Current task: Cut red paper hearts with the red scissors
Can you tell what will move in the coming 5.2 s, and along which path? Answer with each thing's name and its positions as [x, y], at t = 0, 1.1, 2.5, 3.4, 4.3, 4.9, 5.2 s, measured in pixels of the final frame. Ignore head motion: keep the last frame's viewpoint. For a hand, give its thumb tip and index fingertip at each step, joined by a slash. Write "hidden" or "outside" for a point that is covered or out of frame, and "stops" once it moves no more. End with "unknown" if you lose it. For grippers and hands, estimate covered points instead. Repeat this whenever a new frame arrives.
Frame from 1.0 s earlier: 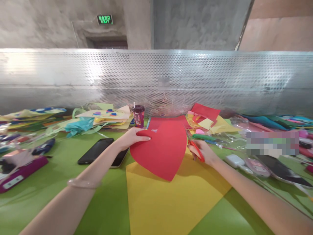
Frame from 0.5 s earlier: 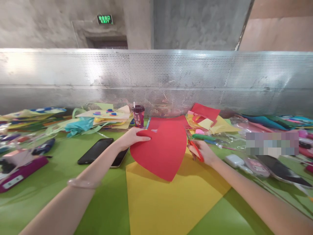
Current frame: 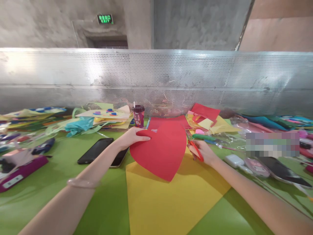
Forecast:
red paper heart: [161, 151] [159, 151] [158, 156] [159, 157] [156, 158] [157, 162] [157, 162]
red scissors: [194, 148] [194, 148] [196, 150] [196, 149] [197, 151] stops
left hand: [151, 139]/[153, 135] [149, 139]/[151, 135] [150, 141]/[152, 139] [151, 142]/[153, 139] [149, 142]/[152, 139] [150, 144]/[152, 143] [149, 144]/[152, 143]
right hand: [187, 146]/[192, 150] [186, 146]/[193, 151] [188, 151]/[196, 152] [188, 150]/[194, 151] [190, 151]/[197, 153] [190, 153]/[197, 155] [190, 154]/[198, 155]

